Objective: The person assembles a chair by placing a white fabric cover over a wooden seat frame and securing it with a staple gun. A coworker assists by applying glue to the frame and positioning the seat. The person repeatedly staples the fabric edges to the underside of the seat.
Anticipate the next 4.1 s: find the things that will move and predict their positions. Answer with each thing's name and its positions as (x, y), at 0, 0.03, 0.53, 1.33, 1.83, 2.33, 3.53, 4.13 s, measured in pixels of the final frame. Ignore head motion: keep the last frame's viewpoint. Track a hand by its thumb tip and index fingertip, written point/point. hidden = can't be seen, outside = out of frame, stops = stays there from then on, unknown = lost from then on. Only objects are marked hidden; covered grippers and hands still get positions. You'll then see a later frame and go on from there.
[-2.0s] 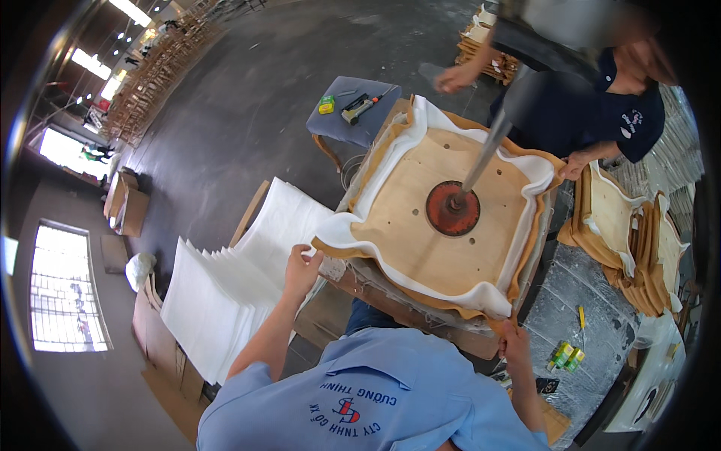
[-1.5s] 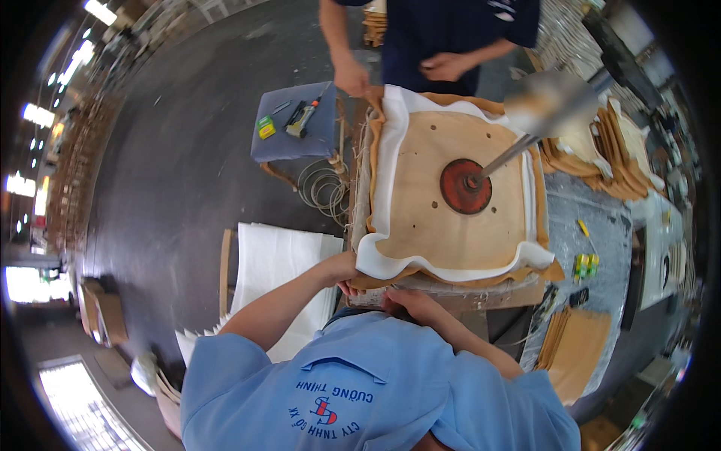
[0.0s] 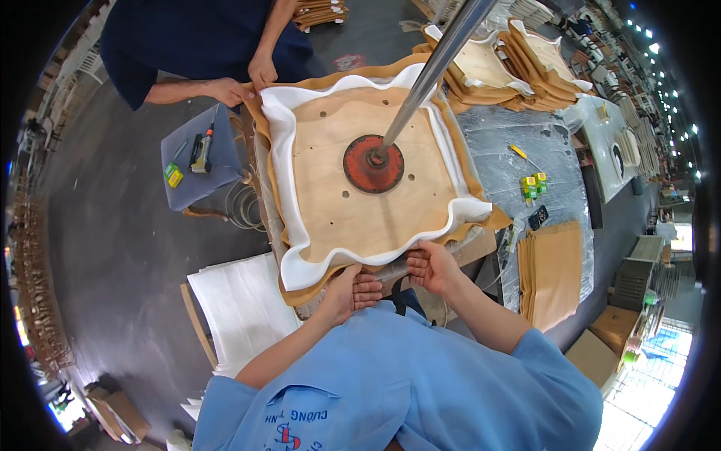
wooden chair seat with white padding and tan cover: (370, 178) (370, 178) (368, 173) (371, 171) (371, 175) (372, 169) (400, 157) (379, 168)
gray pneumatic staple gun: (510, 238) (510, 238) (510, 238) (510, 238) (510, 238) (510, 238) (508, 235) (497, 272)
left hand: (358, 262)/(374, 278) (358, 260)/(374, 277) (340, 259)/(357, 272) (424, 252)/(413, 245) (416, 265)/(407, 257) (371, 266)/(365, 265) (425, 249)/(426, 235) (434, 241)/(425, 234)
right hand: (422, 240)/(410, 253) (420, 239)/(408, 253) (412, 240)/(411, 261) (448, 239)/(442, 234) (453, 246)/(451, 240) (466, 222)/(463, 221) (508, 234)/(516, 234) (492, 270)/(495, 263)

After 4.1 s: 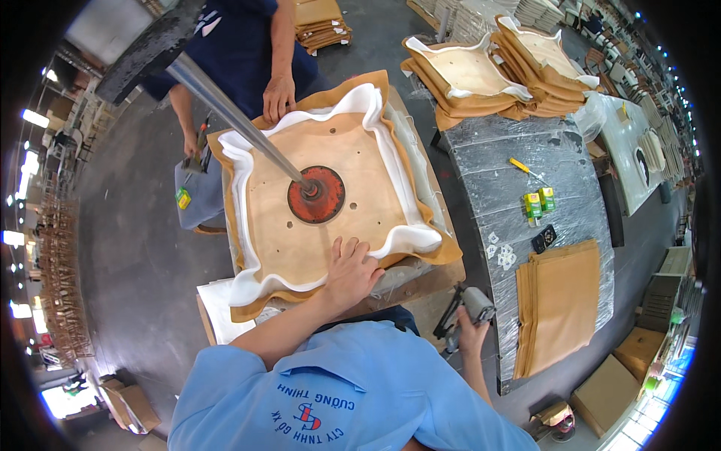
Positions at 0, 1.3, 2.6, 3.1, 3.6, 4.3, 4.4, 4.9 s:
gray pneumatic staple gun: (470, 309) (399, 257) (401, 251) (402, 248) (405, 251) (355, 289) (342, 292) (336, 288)
left hand: (380, 275)/(371, 267) (379, 250)/(375, 248) (377, 250)/(375, 247) (326, 304)/(318, 294) (313, 293)/(308, 287) (312, 274)/(305, 279) (314, 273)/(307, 277) (315, 272)/(310, 274)
right hand: (459, 307)/(468, 298) (383, 263)/(393, 272) (386, 258)/(393, 257) (383, 255)/(396, 257) (383, 255)/(399, 256) (335, 291)/(346, 293) (323, 295)/(332, 297) (317, 291)/(324, 301)

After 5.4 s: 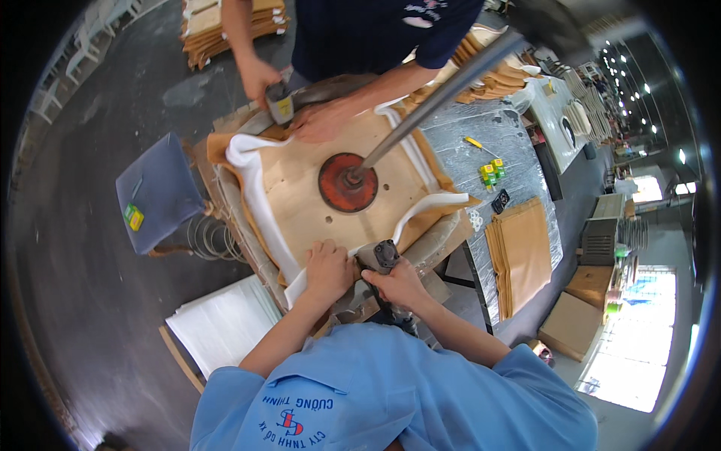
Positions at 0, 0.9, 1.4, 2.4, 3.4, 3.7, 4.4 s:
gray pneumatic staple gun: (379, 266) (436, 232) (430, 228) (427, 240) (419, 242) (423, 247) (416, 243)
left hand: (350, 261)/(344, 260) (404, 233)/(400, 229) (403, 240)/(395, 238) (398, 241)/(392, 240) (392, 252)/(385, 243) (389, 256)/(379, 247) (386, 251)/(379, 248)
right hand: (364, 279)/(372, 271) (423, 238)/(430, 243) (416, 234)/(422, 228) (414, 251)/(421, 251) (408, 250)/(417, 250) (411, 256)/(415, 258) (404, 249)/(410, 252)

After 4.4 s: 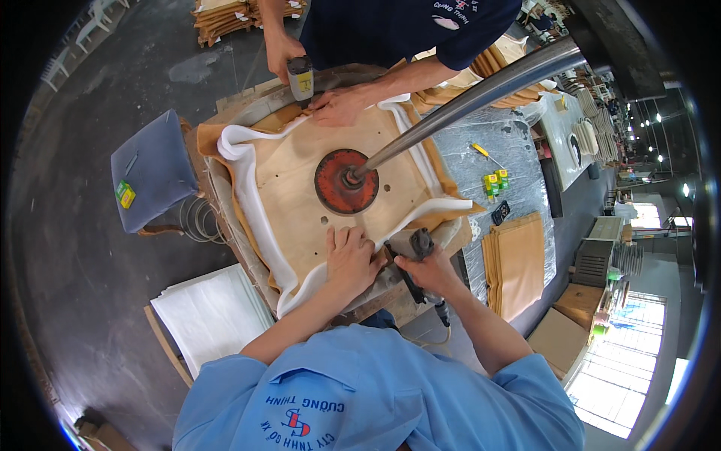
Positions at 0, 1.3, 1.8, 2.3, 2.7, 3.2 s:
gray pneumatic staple gun: (412, 251) (407, 258) (399, 268) (399, 270) (395, 271) (393, 272)
left hand: (380, 256)/(373, 252) (367, 259)/(364, 255) stops
right hand: (399, 257)/(405, 260) (391, 267)/(399, 268) (385, 275)/(393, 271) (385, 278)/(390, 275) (376, 273)/(385, 265) (376, 280)/(383, 275)

